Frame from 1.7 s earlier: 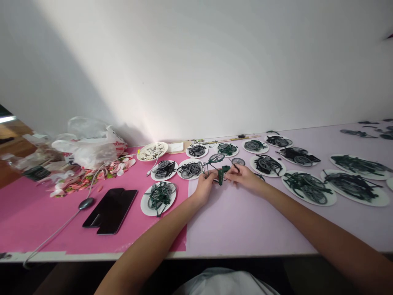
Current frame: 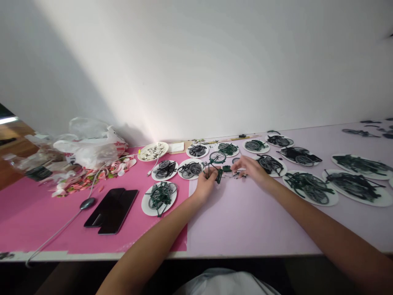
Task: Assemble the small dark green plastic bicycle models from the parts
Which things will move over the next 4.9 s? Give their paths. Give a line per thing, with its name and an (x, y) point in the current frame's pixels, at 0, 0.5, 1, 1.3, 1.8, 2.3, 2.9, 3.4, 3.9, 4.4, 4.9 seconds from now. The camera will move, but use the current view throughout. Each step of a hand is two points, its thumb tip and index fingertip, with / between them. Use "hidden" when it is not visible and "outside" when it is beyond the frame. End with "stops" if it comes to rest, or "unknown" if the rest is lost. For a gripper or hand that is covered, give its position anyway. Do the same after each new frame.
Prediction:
small thin black screwdriver: (240, 158) (248, 157) (250, 171) (245, 169) (237, 170) (237, 174) (237, 169) stops
right hand: (239, 157)/(242, 166) (239, 161)/(244, 164) (246, 176)/(249, 174) (242, 173)/(247, 172) (228, 176)/(240, 176) (226, 177)/(228, 177) (226, 176)/(240, 176) (227, 176)/(244, 173) (230, 172)/(241, 172) (239, 177)/(242, 174) (235, 177)/(241, 174)

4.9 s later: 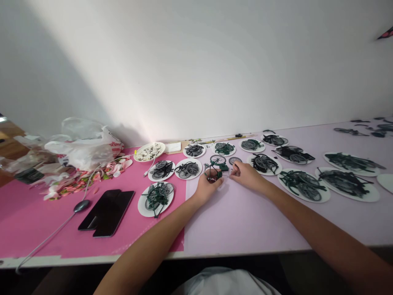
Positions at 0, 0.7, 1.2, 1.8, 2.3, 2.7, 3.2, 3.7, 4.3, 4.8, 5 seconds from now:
right hand: (232, 176)/(237, 173) (230, 178)/(233, 173) (229, 177)/(233, 173) (230, 173)/(232, 171) (228, 173)/(232, 172) (225, 175)/(229, 174) (223, 174)/(233, 169) (223, 173)/(233, 170) (224, 170)/(225, 172) stops

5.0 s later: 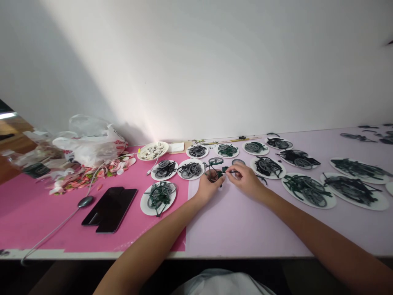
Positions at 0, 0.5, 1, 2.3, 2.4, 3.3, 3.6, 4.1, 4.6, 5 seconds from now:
left hand: (226, 177)/(220, 175) (224, 176)/(218, 174) (226, 176)/(219, 177) (226, 176)/(219, 178) (226, 176)/(220, 177) (220, 171)/(220, 173) stops
right hand: (228, 174)/(228, 175) (229, 177)/(228, 174) (228, 174)/(232, 178) (228, 177)/(231, 178) (227, 177)/(231, 178) (226, 175)/(228, 181) (229, 175)/(230, 181) (230, 171)/(236, 179) (226, 174)/(235, 174) (223, 177)/(235, 176)

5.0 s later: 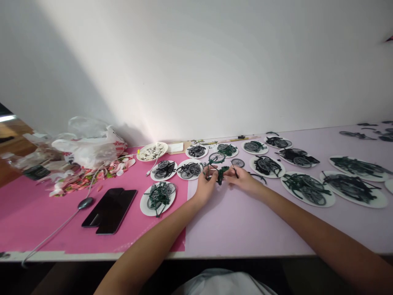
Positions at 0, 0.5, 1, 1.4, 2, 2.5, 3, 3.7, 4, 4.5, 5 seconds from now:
small thin black screwdriver: (235, 171) (236, 173) (239, 167) (235, 172) (244, 165) (252, 158) (241, 171) (243, 165) (243, 166) (241, 168) (240, 169)
left hand: (219, 171)/(217, 169) (220, 171)/(219, 170) (220, 174)/(215, 166) (225, 176)/(219, 172) (225, 175)/(218, 175) (223, 174)/(215, 173) (226, 178)/(218, 178) (226, 180)/(219, 178) (223, 176)/(217, 174) (224, 178)/(220, 175) (225, 179)/(222, 175)
right hand: (223, 177)/(234, 175) (223, 180)/(235, 176) (226, 173)/(239, 173) (225, 177)/(237, 178) (224, 180)/(236, 180) (242, 161)/(253, 164) (235, 174)/(243, 171) (231, 169)/(242, 167) (230, 168)/(241, 168) (226, 173)/(240, 169) (226, 174)/(239, 170)

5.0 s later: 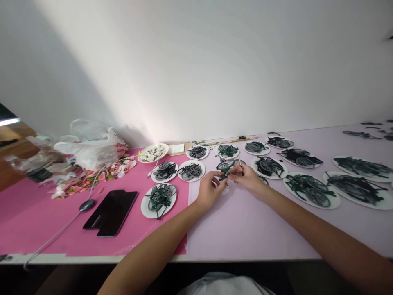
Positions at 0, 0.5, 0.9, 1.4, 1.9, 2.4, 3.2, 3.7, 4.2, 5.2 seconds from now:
partly assembled dark green bicycle model: (224, 172) (226, 171) (228, 172) (229, 174) (228, 173) (224, 172) (217, 164) stops
small thin black screwdriver: (242, 170) (241, 170) (240, 171) (240, 173) (239, 175) (240, 169) (235, 174) (237, 173) (236, 174) (245, 164)
left hand: (226, 180)/(223, 176) (228, 181)/(225, 176) (229, 182)/(225, 177) (230, 183)/(227, 177) (229, 182)/(225, 178) (225, 179)/(223, 175) (219, 169)/(217, 169) (218, 169)/(216, 168) (218, 169)/(217, 171) (218, 169)/(218, 172)
right hand: (227, 175)/(241, 172) (227, 177)/(235, 173) (227, 178)/(232, 175) (227, 179)/(230, 176) (226, 178)/(230, 175) (228, 177)/(241, 174) (227, 177)/(236, 178) (231, 177)/(237, 177) (228, 177)/(236, 178) (231, 167)/(243, 171)

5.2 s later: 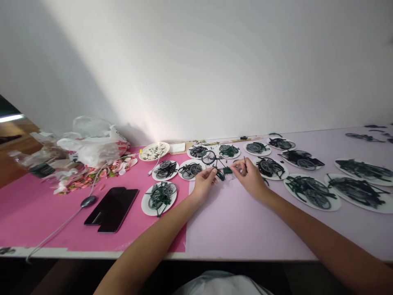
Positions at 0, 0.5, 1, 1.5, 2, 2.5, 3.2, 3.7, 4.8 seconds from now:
partly assembled dark green bicycle model: (217, 166) (224, 168) stops
small thin black screwdriver: (246, 165) (242, 168) (242, 168) (242, 170) (241, 170) (241, 170) (241, 170) (240, 172) (237, 174)
left hand: (218, 169)/(218, 172) (227, 175)/(228, 176) (227, 175)/(227, 176) (229, 178)/(227, 176) (229, 178)/(229, 177) (229, 177)/(228, 176) (229, 178)/(228, 176) (227, 176)/(225, 174) (225, 176)/(224, 173)
right hand: (232, 167)/(244, 171) (227, 172)/(240, 175) (226, 173)/(240, 173) (227, 174)/(240, 172) (227, 174)/(239, 172) (228, 174)/(240, 172) (227, 175)/(240, 173) (238, 162)/(239, 175) (229, 175)/(230, 177)

